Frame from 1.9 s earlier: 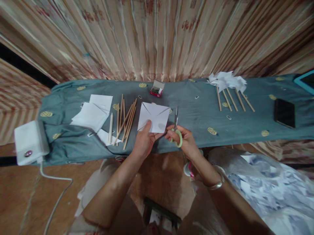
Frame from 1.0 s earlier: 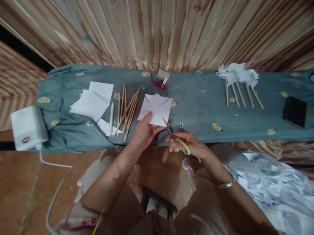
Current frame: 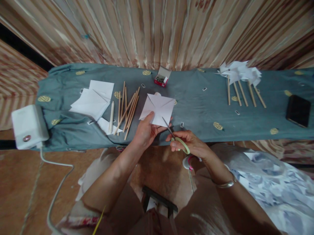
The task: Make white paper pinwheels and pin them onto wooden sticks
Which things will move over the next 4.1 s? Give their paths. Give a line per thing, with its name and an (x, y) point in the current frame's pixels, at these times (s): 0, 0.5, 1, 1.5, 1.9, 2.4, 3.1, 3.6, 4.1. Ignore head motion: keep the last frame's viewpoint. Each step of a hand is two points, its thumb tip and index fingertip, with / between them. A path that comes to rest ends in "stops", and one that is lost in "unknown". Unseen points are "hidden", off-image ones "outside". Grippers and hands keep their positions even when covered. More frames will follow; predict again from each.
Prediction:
white paper square with diagonal cuts: (158, 110) (157, 110) (157, 109) (159, 111) (159, 111) (160, 112) (160, 112) (159, 111) (166, 112)
green-handled scissors: (175, 136) (174, 137) (174, 136) (174, 136) (174, 135) (173, 135) (173, 134) (174, 136) (212, 121)
left hand: (156, 112)/(161, 108) (154, 113)/(160, 106) (154, 113)/(160, 106) (156, 114)/(162, 109) (156, 114)/(163, 109) (157, 115)/(164, 112) (157, 115)/(163, 111) (157, 113)/(162, 109) (164, 113)/(169, 109)
right hand: (170, 145)/(169, 145) (169, 144)/(169, 144) (168, 145)/(169, 144) (168, 144)/(169, 143) (168, 143)/(169, 144) (168, 144)/(170, 144) (167, 143)/(170, 144) (167, 146)/(169, 144) (203, 126)/(209, 121)

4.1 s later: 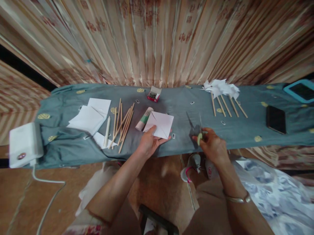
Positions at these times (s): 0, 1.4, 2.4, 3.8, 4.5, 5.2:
white paper square with diagonal cuts: (159, 125) (165, 127) stops
green-handled scissors: (200, 132) (193, 128) stops
green and white glue stick: (145, 119) (145, 119) (145, 119) (170, 138) (179, 130) hidden
white glue stick cap: (139, 127) (139, 127) (139, 127) (160, 147) (145, 130) (143, 129)
left hand: (156, 126)/(161, 123) (162, 144)/(167, 135) (138, 138)/(139, 141) (165, 142)/(167, 143) (149, 133)/(151, 127) (168, 145)/(171, 133)
right hand: (193, 137)/(198, 132) (167, 130)/(164, 125) (167, 131)/(164, 125) (168, 142)/(162, 137) (182, 128)/(178, 132) unknown

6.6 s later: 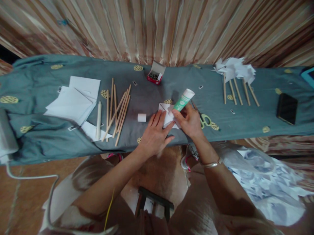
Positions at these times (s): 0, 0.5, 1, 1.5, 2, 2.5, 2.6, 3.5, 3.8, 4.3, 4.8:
green and white glue stick: (182, 103) (191, 106) (186, 106) (184, 105) (181, 105) (178, 106) (178, 106) (178, 112) (180, 111) (183, 109) (182, 105)
right hand: (173, 110)/(178, 111) (183, 107)/(183, 107) (174, 111)/(177, 111) (172, 110)/(178, 113) (169, 111)/(176, 115) (167, 113)/(174, 114) (167, 114)/(174, 114) (169, 119)/(175, 118) (170, 118)/(177, 118) (172, 116)/(179, 117) (170, 112)/(176, 114)

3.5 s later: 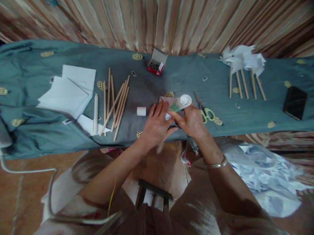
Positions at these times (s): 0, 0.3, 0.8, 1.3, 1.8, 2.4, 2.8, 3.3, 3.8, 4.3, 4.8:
green and white glue stick: (179, 105) (182, 105) (185, 102) (184, 98) (182, 97) (178, 98) (178, 99) (181, 100) (183, 98) (182, 96) (179, 96)
right hand: (169, 113)/(176, 113) (171, 112)/(178, 113) (173, 109)/(180, 111) (171, 106)/(177, 107) (169, 105)/(175, 106) (167, 106)/(173, 107) (167, 108)/(173, 107) (169, 108)/(176, 110) (171, 107)/(177, 107) (169, 105)/(176, 106) (167, 106)/(173, 106)

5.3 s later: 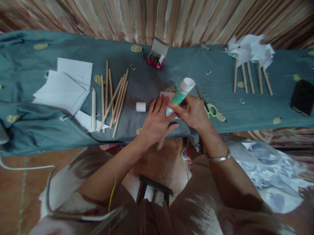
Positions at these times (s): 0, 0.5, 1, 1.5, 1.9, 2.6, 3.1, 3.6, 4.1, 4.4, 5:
white paper square with diagonal cuts: (170, 106) (170, 106) (170, 106) (170, 106) (170, 106) (170, 106) (170, 106) (170, 106) (171, 104) (171, 104) (176, 115)
green and white glue stick: (181, 93) (200, 85) (215, 88) (200, 94) (188, 99) (182, 101) (177, 102) (152, 95) (141, 96) stops
white glue stick cap: (141, 106) (141, 106) (147, 106) (152, 106) (159, 108) (160, 109) (160, 108) (138, 103) (129, 102) stops
left hand: (177, 125)/(176, 114) (177, 125)/(180, 112) (158, 114)/(159, 93) (153, 111)/(153, 102) (162, 114)/(162, 104) (163, 114)/(162, 103) (162, 114)/(163, 103) (148, 105)/(147, 98) (169, 121)/(170, 114) (172, 117)/(172, 115) (174, 130)/(174, 129)
right hand: (169, 104)/(176, 105) (183, 93)/(188, 98) (208, 85)/(203, 92) (198, 94)/(192, 97) (189, 99)/(182, 102) (184, 102)/(179, 106) (176, 104)/(173, 109) (181, 105)/(176, 106) (186, 113)/(178, 108) (189, 115)/(179, 109) (182, 128)/(181, 125)

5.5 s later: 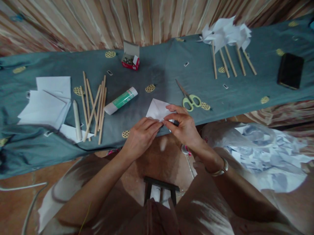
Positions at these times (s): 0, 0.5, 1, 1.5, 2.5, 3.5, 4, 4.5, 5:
white paper square with diagonal cuts: (160, 112) (161, 111) (160, 111) (160, 111) (161, 112) (153, 115) stops
left hand: (159, 130)/(164, 126) (159, 127)/(163, 125) (159, 127)/(163, 124) (159, 127)/(163, 124) (158, 127)/(161, 126) (159, 131)/(159, 128) stops
right hand: (165, 122)/(163, 123) (165, 121)/(165, 121) (164, 121)/(164, 120) (164, 121)/(161, 117) (172, 122)/(161, 114) (169, 130)/(162, 122) (167, 129)/(163, 129) (165, 127)/(163, 124) (164, 125)/(163, 126)

